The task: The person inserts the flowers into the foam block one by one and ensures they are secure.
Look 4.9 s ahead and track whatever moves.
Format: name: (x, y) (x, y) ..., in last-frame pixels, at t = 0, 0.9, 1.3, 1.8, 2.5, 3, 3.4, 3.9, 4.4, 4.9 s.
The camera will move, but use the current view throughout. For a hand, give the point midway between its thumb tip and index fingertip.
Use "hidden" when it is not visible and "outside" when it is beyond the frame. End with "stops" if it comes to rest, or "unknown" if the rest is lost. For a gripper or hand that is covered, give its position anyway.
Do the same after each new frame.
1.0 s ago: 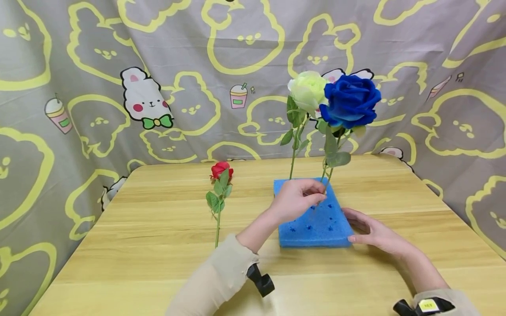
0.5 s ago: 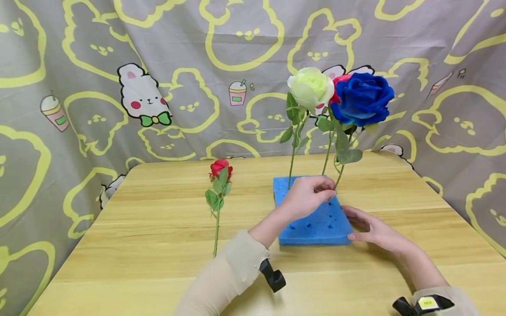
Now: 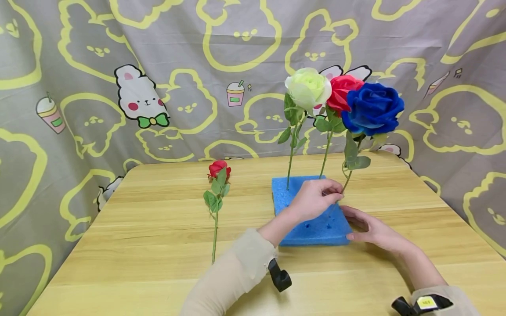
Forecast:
blue artificial rose: (356, 149) (361, 151) (361, 155) stops
left hand: (346, 196) (350, 197) (349, 200) (349, 202) (349, 203) (348, 205) (347, 205) (348, 205) (344, 204) (321, 197)

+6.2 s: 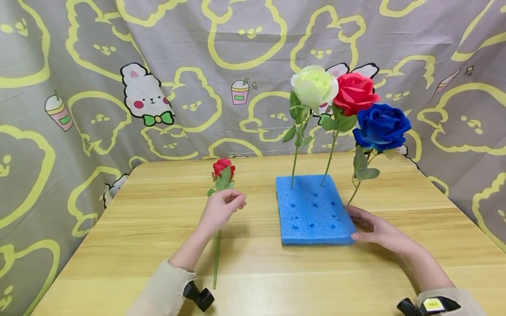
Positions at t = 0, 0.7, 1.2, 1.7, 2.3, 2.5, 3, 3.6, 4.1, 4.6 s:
red artificial rose: (221, 209) (221, 209) (221, 209) (221, 209) (222, 209) (222, 208) (226, 206) (231, 206) (234, 188) (240, 167)
left hand: (246, 199) (213, 202) (213, 214) (216, 219) (222, 229) (221, 228) (220, 225) (223, 228) (228, 218) (239, 209)

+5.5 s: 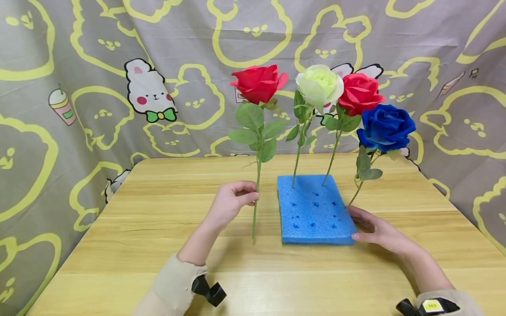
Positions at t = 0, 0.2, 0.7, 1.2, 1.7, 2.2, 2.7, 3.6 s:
red artificial rose: (259, 142) (264, 137) (284, 126) (303, 125) (309, 130) (309, 134) (310, 139) (310, 146)
left hand: (259, 195) (264, 192) (282, 184) (300, 183) (306, 183) (306, 184) (307, 189) (306, 194)

